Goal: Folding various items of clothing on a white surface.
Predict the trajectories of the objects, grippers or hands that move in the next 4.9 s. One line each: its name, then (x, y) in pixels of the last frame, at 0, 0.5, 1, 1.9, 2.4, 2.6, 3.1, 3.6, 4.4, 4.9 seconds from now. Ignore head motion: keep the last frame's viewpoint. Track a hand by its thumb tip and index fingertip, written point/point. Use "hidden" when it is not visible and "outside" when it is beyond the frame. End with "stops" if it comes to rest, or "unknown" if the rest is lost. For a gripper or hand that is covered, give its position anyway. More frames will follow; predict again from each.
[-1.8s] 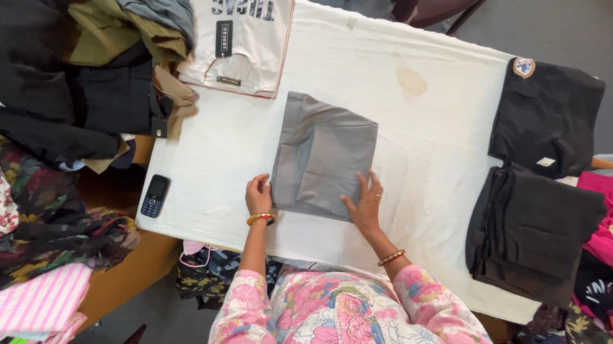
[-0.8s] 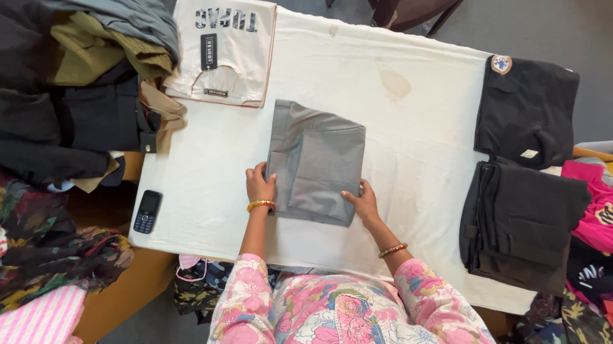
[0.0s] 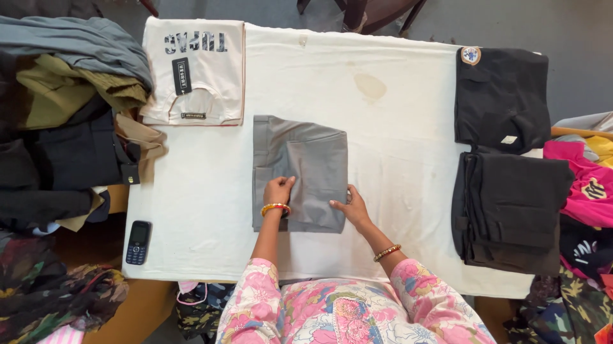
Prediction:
grey folded trousers: (301, 174) (298, 175) (295, 175) (353, 188) (351, 182) (355, 188) (393, 199) (584, 206) (539, 216) (534, 214)
left hand: (294, 177)/(288, 182) (280, 182)/(270, 174) (265, 183)/(242, 172) (354, 218)/(346, 219) (271, 183)/(270, 182) (285, 176)/(282, 175) (353, 181)/(352, 171) (558, 162)/(567, 141) (502, 159)/(498, 138) (402, 209)/(398, 185)
right hand: (330, 201)/(339, 187) (328, 203)/(337, 188) (327, 195)/(336, 180) (406, 177)/(419, 163) (375, 216)/(383, 208) (374, 228)/(388, 208) (410, 239)/(415, 216) (554, 262)/(573, 253) (516, 258)/(507, 255) (438, 258)/(438, 251)

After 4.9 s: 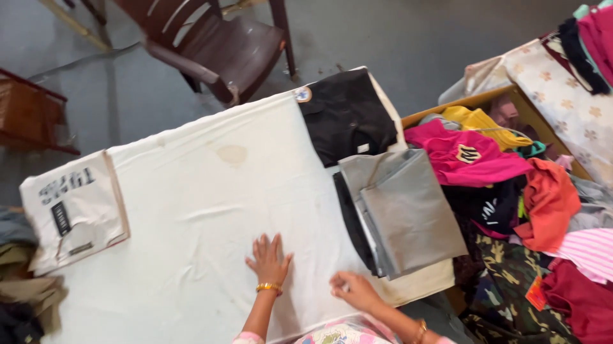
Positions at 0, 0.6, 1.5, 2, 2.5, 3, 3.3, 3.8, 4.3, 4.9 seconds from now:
black polo shirt with white lettering: outside outside outside (127, 247) (216, 249) (226, 247) (230, 246) (226, 251) (187, 272) (164, 282)
left hand: (291, 254)/(276, 234) (130, 296)/(122, 287) outside (179, 311)/(177, 307) (209, 263)/(204, 252) (202, 272)/(205, 259) (205, 284)/(205, 270) (210, 269)/(216, 257) (116, 298)/(113, 295) (147, 318)/(135, 294)
right hand: (333, 292)/(333, 283) (226, 267)/(226, 229) (208, 291)/(199, 242) (236, 267)/(234, 242) (295, 242)/(301, 229) (276, 256)/(291, 231) (279, 247)/(298, 221) (282, 245)/(284, 227) (250, 277)/(247, 254) (230, 281)/(230, 276)

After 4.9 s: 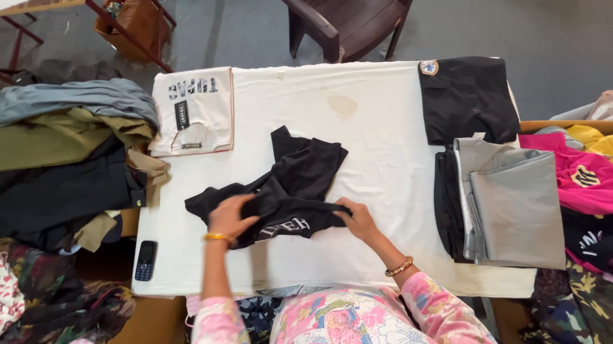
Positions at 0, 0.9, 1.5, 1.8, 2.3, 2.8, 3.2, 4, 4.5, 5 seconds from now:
black polo shirt with white lettering: (280, 193) (281, 199) (250, 211) (259, 173) (318, 146) (303, 161) (306, 166) (305, 202) (303, 201) (300, 200)
left hand: (256, 219)/(251, 195) (212, 213)/(217, 202) (129, 231)/(128, 223) (158, 153)/(158, 145) (179, 194)/(185, 181) (274, 207)/(268, 196) (237, 205)/(206, 197) (221, 201)/(208, 188) (228, 174)/(225, 177) (206, 163)/(203, 165)
right hand: (338, 210)/(339, 206) (322, 240)/(304, 218) (324, 200)/(316, 198) (378, 154)/(371, 132) (407, 210)/(400, 204) (390, 191)/(378, 173) (402, 221)/(399, 218) (381, 220)/(381, 210) (379, 159)/(395, 147) (405, 155)/(406, 150)

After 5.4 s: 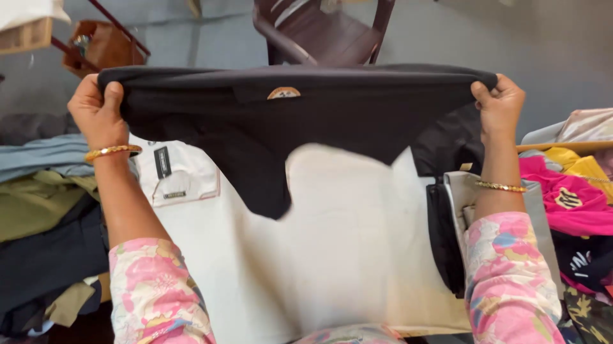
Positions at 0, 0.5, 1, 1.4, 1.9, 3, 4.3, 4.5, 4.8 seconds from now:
black polo shirt with white lettering: (292, 115) (307, 173) (303, 217) (300, 217) (300, 210) (296, 214) (303, 212) stops
left hand: (118, 82)/(116, 85) (195, 206)/(196, 205) (205, 279)/(204, 276) (226, 265)/(210, 264) (218, 290)/(211, 285) (223, 254)/(210, 244) (285, 259)/(276, 239) (250, 253)/(237, 238) (245, 193)/(244, 186)
right hand: (472, 83)/(478, 84) (414, 203)/(421, 206) (419, 251)/(424, 250) (419, 236)/(420, 228) (405, 228)/(410, 223) (402, 239)/(414, 231) (358, 253)/(360, 230) (384, 240)/(390, 220) (381, 196)/(383, 184)

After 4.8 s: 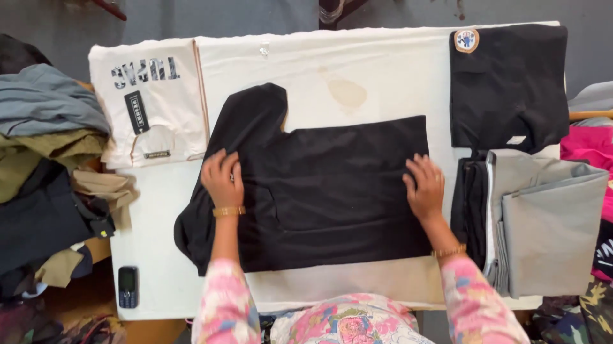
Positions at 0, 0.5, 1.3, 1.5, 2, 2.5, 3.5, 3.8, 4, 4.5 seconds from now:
black polo shirt with white lettering: (308, 189) (314, 185) (305, 216) (309, 228) (304, 221) (305, 216) (288, 226) stops
left hand: (237, 164)/(235, 155) (206, 105)/(203, 100) (189, 227)/(199, 224) (192, 194)/(192, 188) (185, 189)/(178, 189) (225, 209)/(222, 201) (266, 219)/(246, 196) (217, 195)/(193, 179) (237, 185)/(217, 166) (211, 193)/(191, 178)
right hand: (404, 176)/(409, 162) (415, 123)/(412, 120) (424, 196)/(417, 192) (412, 186)/(408, 171) (410, 177)/(415, 170) (369, 189)/(368, 169) (336, 211)/(336, 187) (358, 201)/(365, 176) (349, 194)/(355, 169) (382, 188)/(395, 165)

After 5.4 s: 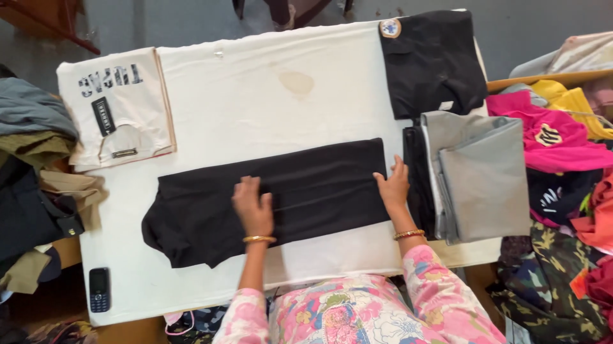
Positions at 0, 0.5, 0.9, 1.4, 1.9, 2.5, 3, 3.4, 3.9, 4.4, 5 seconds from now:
black polo shirt with white lettering: (273, 201) (274, 212) (249, 212) (243, 207) (236, 206) (234, 199) (233, 199) (216, 205) (171, 222) (180, 212) (147, 201)
left hand: (268, 193)/(257, 179) (319, 183)/(330, 167) (289, 187)/(313, 177) (315, 179)/(318, 171) (357, 230)/(348, 207) (334, 222)/(341, 208) (343, 225)/(346, 210) (331, 222)/(338, 212) (234, 238)/(231, 233) (183, 243)/(169, 239) (177, 227)/(170, 223)
right hand: (376, 174)/(396, 155) (348, 184)/(354, 176) (333, 198)/(328, 183) (327, 195)/(325, 175) (324, 153)/(327, 135) (320, 145)/(328, 140) (323, 146)/(328, 137) (315, 145)/(311, 132) (242, 154)/(233, 152) (168, 173)/(164, 167) (209, 153)/(195, 143)

